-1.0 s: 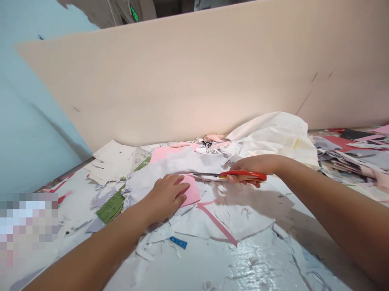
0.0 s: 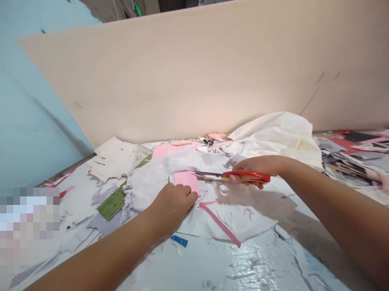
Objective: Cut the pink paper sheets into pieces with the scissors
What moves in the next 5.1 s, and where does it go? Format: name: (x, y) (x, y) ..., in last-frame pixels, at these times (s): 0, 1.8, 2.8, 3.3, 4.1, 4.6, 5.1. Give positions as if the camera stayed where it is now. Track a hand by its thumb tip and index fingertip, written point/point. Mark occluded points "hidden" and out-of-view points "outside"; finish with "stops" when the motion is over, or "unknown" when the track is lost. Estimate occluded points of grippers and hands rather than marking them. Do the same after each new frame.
scissors with red and yellow handles: (232, 176) (230, 172) (221, 166) (217, 171) (217, 171) (213, 171) (210, 170)
pink paper rectangle: (187, 183) (183, 180) (180, 179) stops
left hand: (184, 203)/(187, 207) (194, 204)/(193, 208) (192, 205)/(195, 205) stops
right hand: (233, 182)/(245, 184) (229, 176)/(235, 179) (223, 167)/(222, 172) (216, 173)/(224, 174) (221, 173)/(225, 176) (213, 177)/(219, 178) (210, 173)/(217, 175)

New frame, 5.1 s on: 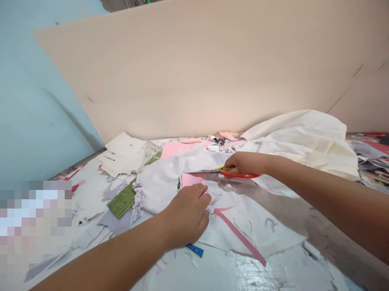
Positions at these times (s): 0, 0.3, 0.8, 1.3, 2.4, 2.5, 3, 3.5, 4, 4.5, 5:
scissors with red and yellow handles: (225, 172) (225, 172) (219, 171) (216, 170) (210, 166) (217, 163) (227, 177) (223, 185) (215, 204) (197, 210) (194, 212)
pink paper rectangle: (194, 181) (194, 181) (193, 181) (191, 180) (190, 180) (190, 180) (188, 182) (189, 196) stops
white fabric sheet: (216, 192) (216, 192) (216, 192) (216, 192) (216, 192) (216, 192) (216, 192) (201, 166) stops
left hand: (207, 210)/(209, 210) (206, 210)/(209, 209) (206, 210)/(209, 209) (206, 211)/(207, 210) (206, 211)/(207, 209) (205, 211)/(207, 209) (206, 212)/(210, 202) (174, 177)/(166, 180) (168, 178)/(159, 182) stops
right hand: (226, 176)/(233, 178) (225, 178)/(233, 177) (217, 177)/(226, 176) (214, 175)/(222, 175) (212, 171)/(220, 168) (214, 169)/(225, 167) (213, 168)/(234, 196) (209, 176)/(230, 204) (198, 176)/(212, 221) (190, 177)/(190, 219) (186, 183)/(184, 213)

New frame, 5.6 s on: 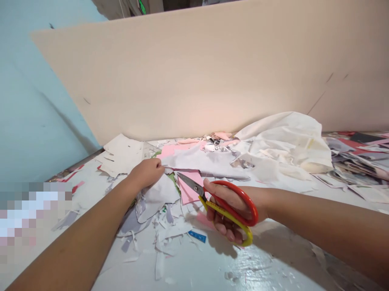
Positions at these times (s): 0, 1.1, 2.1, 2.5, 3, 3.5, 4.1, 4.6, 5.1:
scissors with red and yellow handles: (218, 205) (196, 196) (191, 194) (195, 190) (221, 168) (226, 167) (241, 160) stops
pink paper rectangle: (190, 186) (190, 186) (190, 186) (190, 186) (190, 186) (198, 185) (231, 184) (222, 176) (224, 172)
white fabric sheet: (201, 162) (201, 162) (199, 162) (198, 162) (201, 162) (232, 197) stops
left hand: (161, 168)/(157, 172) (171, 170)/(167, 172) (171, 170)/(168, 172) (166, 165)/(164, 170) (175, 172)/(177, 178) (184, 178)/(183, 178) (209, 176)/(203, 160) (199, 176)/(195, 173) (200, 170)/(195, 168)
right hand: (203, 177)/(213, 219) (191, 169)/(187, 204) (185, 171)/(184, 198) (186, 169)/(187, 201) (214, 172)/(224, 181) (233, 173)/(237, 173) (224, 175)/(224, 167) (223, 174)/(226, 170) (224, 169)/(224, 169)

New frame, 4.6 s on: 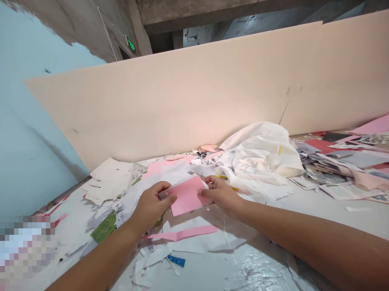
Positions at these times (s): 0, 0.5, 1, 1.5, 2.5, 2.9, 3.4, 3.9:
left hand: (176, 195)/(173, 192) (175, 189)/(172, 187) (176, 193)/(166, 187) (178, 199)/(173, 194) (176, 200)/(178, 189) (175, 195)/(173, 194) (173, 191)/(171, 183) (176, 192)/(174, 185)
right hand: (198, 190)/(203, 186) (199, 185)/(201, 184) (198, 189)/(198, 191) (197, 191)/(200, 194) (197, 191)/(197, 189) (199, 192)/(198, 189) (197, 189)/(197, 190) (197, 192)/(200, 193)

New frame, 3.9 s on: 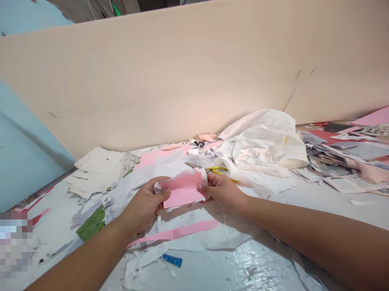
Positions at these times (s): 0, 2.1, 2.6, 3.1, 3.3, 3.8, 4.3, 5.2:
scissors with red and yellow handles: (213, 170) (213, 170) (213, 170) (213, 170) (210, 175) (219, 174) (232, 143) (213, 176)
pink paper rectangle: (182, 190) (183, 193) (186, 195) (177, 187) (174, 184) (170, 181) (166, 177) hidden
left hand: (172, 187)/(170, 179) (176, 192)/(176, 182) (179, 198)/(180, 183) unknown
right hand: (196, 187)/(199, 187) (196, 187)/(197, 185) (199, 182)/(203, 186) (214, 166)/(212, 162) (215, 182)/(216, 179) (222, 178)/(227, 177) (223, 158)/(222, 150) (204, 175)/(216, 189)

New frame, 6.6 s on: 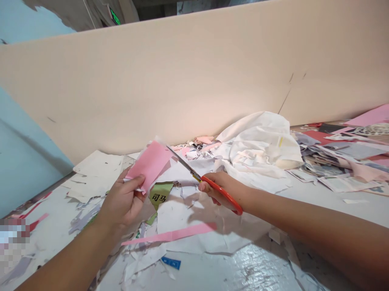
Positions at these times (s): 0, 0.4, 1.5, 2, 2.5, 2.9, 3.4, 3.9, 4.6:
pink paper rectangle: (149, 166) (150, 166) (149, 166) (150, 166) (157, 171) stops
right hand: (193, 188)/(210, 194) (195, 188)/(210, 194) (196, 189)/(208, 196) (199, 185)/(204, 197) (198, 185)/(210, 197) (198, 184)/(208, 195) (195, 188)/(210, 193) (197, 189)/(208, 195) (197, 190)/(202, 191)

